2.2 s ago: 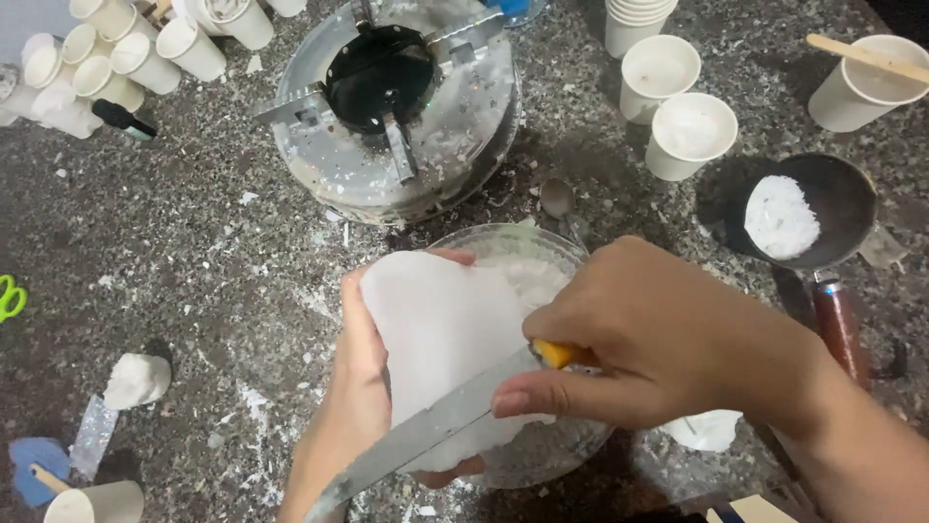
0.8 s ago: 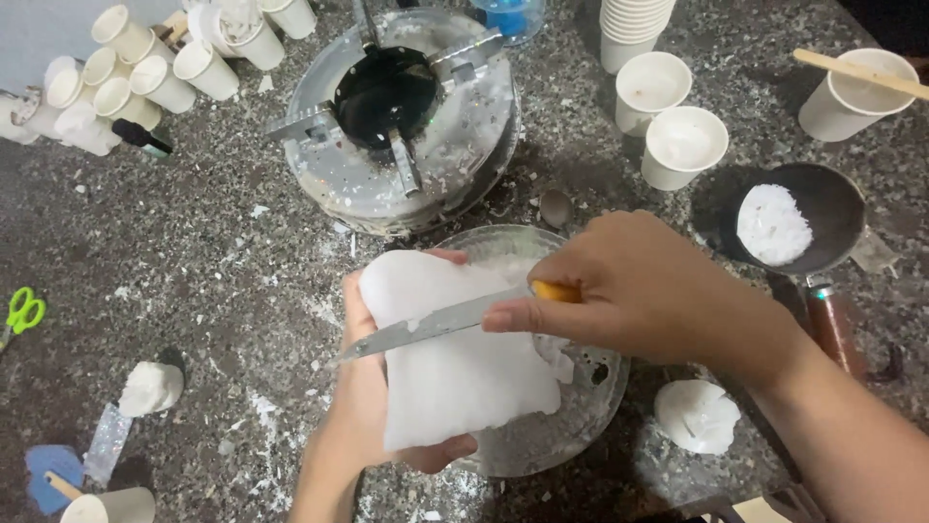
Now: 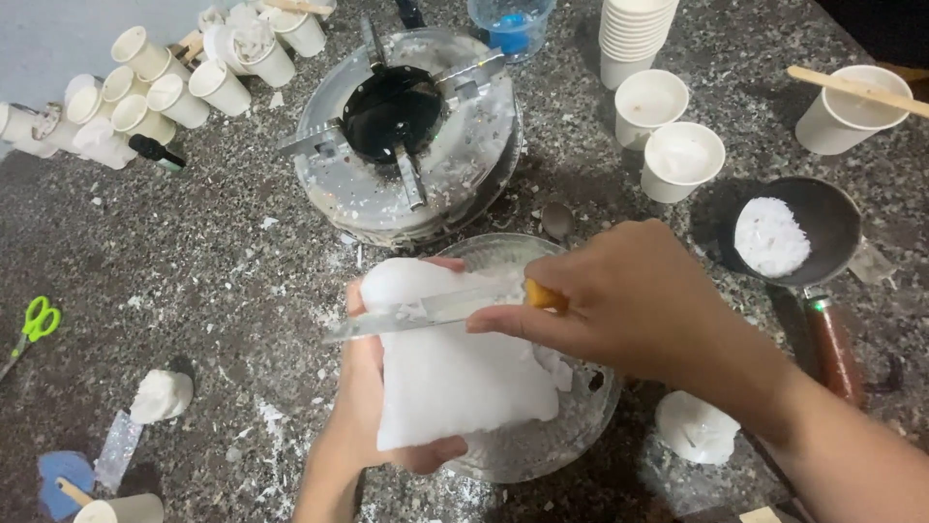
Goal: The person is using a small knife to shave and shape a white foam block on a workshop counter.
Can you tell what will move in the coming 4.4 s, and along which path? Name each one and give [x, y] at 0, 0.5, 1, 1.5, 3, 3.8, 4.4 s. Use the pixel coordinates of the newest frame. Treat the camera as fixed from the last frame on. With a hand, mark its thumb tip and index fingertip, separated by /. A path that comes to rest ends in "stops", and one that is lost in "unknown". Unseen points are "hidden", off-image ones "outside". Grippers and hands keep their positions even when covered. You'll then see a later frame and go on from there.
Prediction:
knife with yellow handle: [453, 307] [481, 382] [474, 347] [470, 311] [480, 288] [488, 413] [489, 429]
left hand: [469, 442]/[413, 278] [469, 435]/[415, 284] [470, 447]/[414, 280] [480, 448]/[422, 277] [368, 268]/[464, 273] [385, 322]/[377, 243] [309, 253]/[433, 244]
right hand: [484, 330]/[588, 330] [509, 399]/[622, 359] [500, 357]/[619, 325] [498, 327]/[609, 319] [513, 305]/[624, 305] [528, 412]/[641, 371] [530, 427]/[645, 392]

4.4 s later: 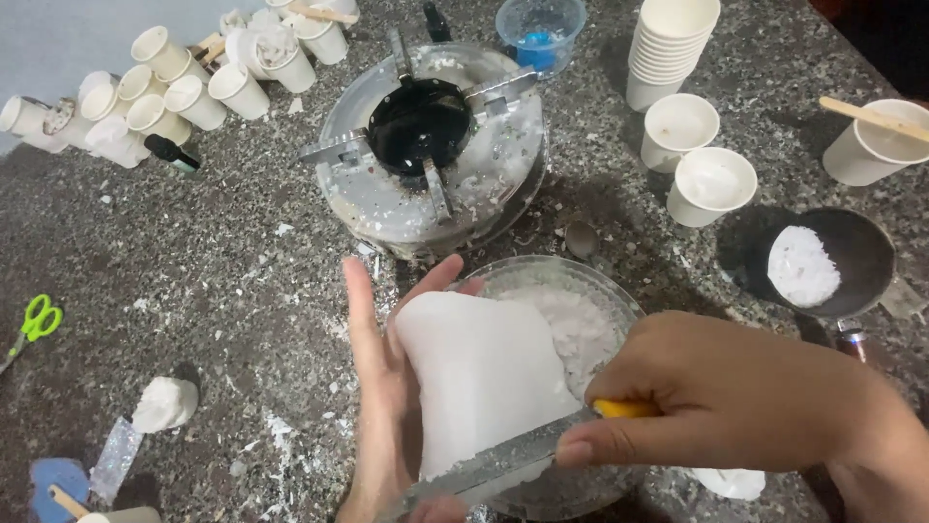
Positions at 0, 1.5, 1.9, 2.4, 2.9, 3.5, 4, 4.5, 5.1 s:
white wax-like foam block: [486, 385] [486, 396] [492, 395] [493, 393] [486, 393] [504, 405] [501, 418] [532, 391] [484, 373]
knife with yellow handle: [520, 453] [515, 373] [515, 363] [503, 350] [486, 340] [479, 331] [469, 340] [492, 280] [483, 249]
clear plastic bowl of shavings: [537, 385] [537, 385] [537, 385] [537, 385] [537, 385] [537, 385] [537, 385] [537, 385] [517, 372]
left hand: [342, 266]/[460, 259] [430, 385]/[332, 257] [427, 372]/[331, 255] [417, 364]/[330, 253] [404, 353]/[318, 257] [389, 350]/[281, 260] [373, 368]/[292, 256] [326, 320]/[415, 249] [538, 450]/[353, 254]
right hand: [563, 453]/[683, 421] [555, 391]/[677, 371] [555, 380]/[670, 375] [543, 372]/[649, 365] [524, 358]/[624, 359] [516, 355]/[613, 358] [507, 360]/[605, 369] [531, 306]/[627, 346] [531, 294]/[602, 380]

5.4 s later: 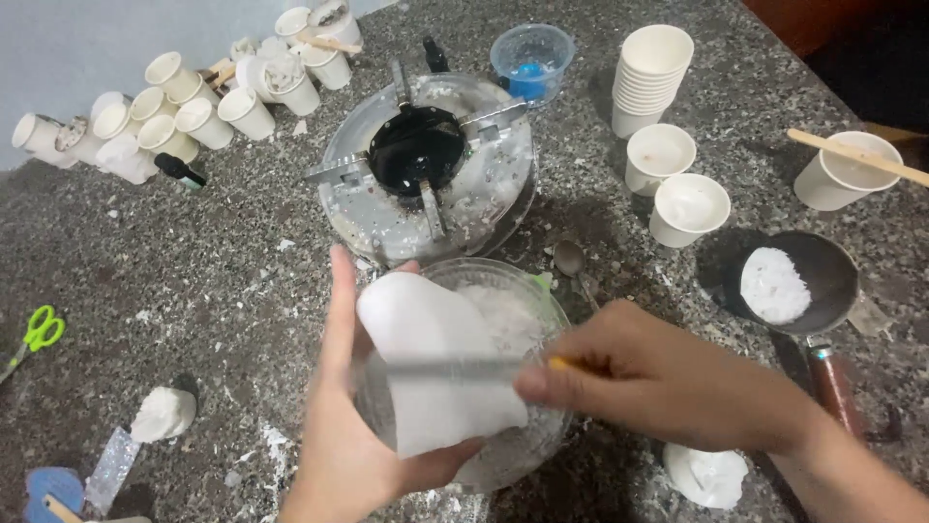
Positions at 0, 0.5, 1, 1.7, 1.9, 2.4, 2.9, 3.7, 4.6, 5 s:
white wax-like foam block: [438, 363] [448, 380] [446, 383] [450, 383] [474, 407] [468, 413] [422, 376] [479, 383] [477, 393] [476, 392]
knife with yellow handle: [479, 372] [488, 450] [480, 455] [478, 431] [470, 425] [461, 439] [416, 426] [495, 438] [500, 476] [499, 468]
clear plastic bowl of shavings: [464, 375] [483, 377] [483, 377] [483, 377] [516, 402] [513, 404] [463, 381] [514, 383] stops
left hand: [489, 435]/[326, 250] [299, 281]/[403, 258] [304, 306]/[381, 265] [371, 367]/[277, 289] [405, 403]/[305, 287] [325, 296]/[447, 273] [356, 357]/[264, 280] [374, 285]/[441, 270] [384, 293]/[428, 300] [393, 278]/[443, 342]
right hand: [526, 390]/[602, 428] [524, 458]/[626, 424] [512, 468]/[615, 431] [518, 444]/[614, 419] [518, 432]/[616, 409] [523, 504]/[601, 426] [471, 453]/[509, 400] [549, 420]/[619, 417] [553, 483]/[635, 449] [550, 477]/[636, 442]

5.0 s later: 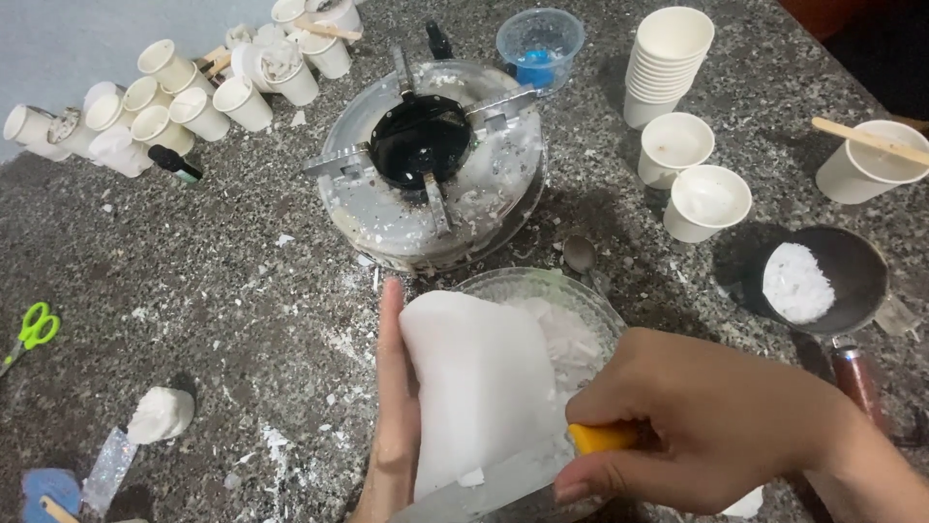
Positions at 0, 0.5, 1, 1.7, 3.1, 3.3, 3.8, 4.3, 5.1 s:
white wax-like foam block: [482, 395] [484, 391] [481, 392] [485, 392] [472, 428] [419, 403] [455, 413] [438, 401] [432, 402]
knife with yellow handle: [508, 479] [504, 473] [503, 469] [496, 455] [460, 416] [411, 423] [453, 467] [457, 468] [439, 440]
clear plastic bowl of shavings: [523, 389] [523, 389] [523, 389] [523, 389] [544, 421] [487, 421] [491, 423] [480, 416] [480, 416]
left hand: [396, 278]/[448, 344] [418, 326]/[412, 287] [408, 326]/[422, 298] [475, 478]/[414, 294] [360, 446]/[408, 282] [259, 424]/[326, 263] [440, 398]/[375, 281] [448, 369]/[390, 276] [347, 474]/[248, 294]
right hand: [562, 491]/[651, 453] [561, 479]/[654, 444] [562, 479]/[651, 443] [563, 465]/[655, 430] [549, 504]/[564, 424] [465, 490]/[495, 409] [516, 519]/[574, 462] [516, 468]/[589, 455] [496, 461]/[592, 440]

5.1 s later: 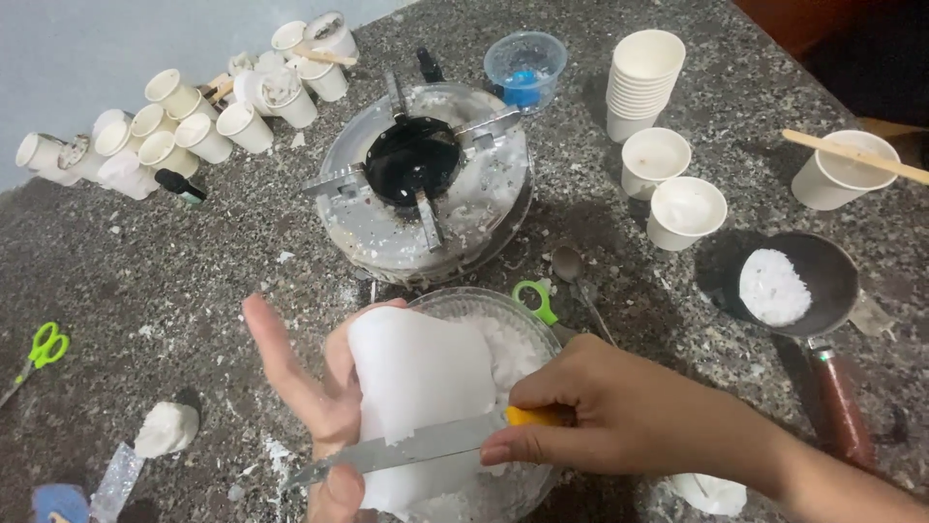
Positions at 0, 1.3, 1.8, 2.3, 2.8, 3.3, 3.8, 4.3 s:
white wax-like foam block: [424, 404] [435, 421] [437, 419] [444, 417] [451, 414] [453, 416] [454, 417] [482, 442]
knife with yellow handle: [433, 442] [449, 430] [450, 451] [455, 441] [458, 428] [456, 422] [453, 415] [445, 397]
clear plastic bowl of shavings: [462, 407] [462, 407] [462, 407] [462, 407] [462, 407] [462, 407] [462, 407] [531, 416]
left hand: [343, 466]/[253, 306] [355, 496]/[274, 315] [394, 474]/[267, 323] [391, 463]/[272, 314] [400, 446]/[274, 312] [400, 425]/[250, 324] [396, 408]/[242, 325] [395, 387]/[271, 318]
right hand: [487, 459]/[578, 438] [503, 435]/[589, 424] [513, 445]/[594, 442] [509, 444]/[585, 427] [508, 432]/[583, 416] [506, 428]/[578, 412] [504, 422]/[569, 410] [501, 407]/[567, 402]

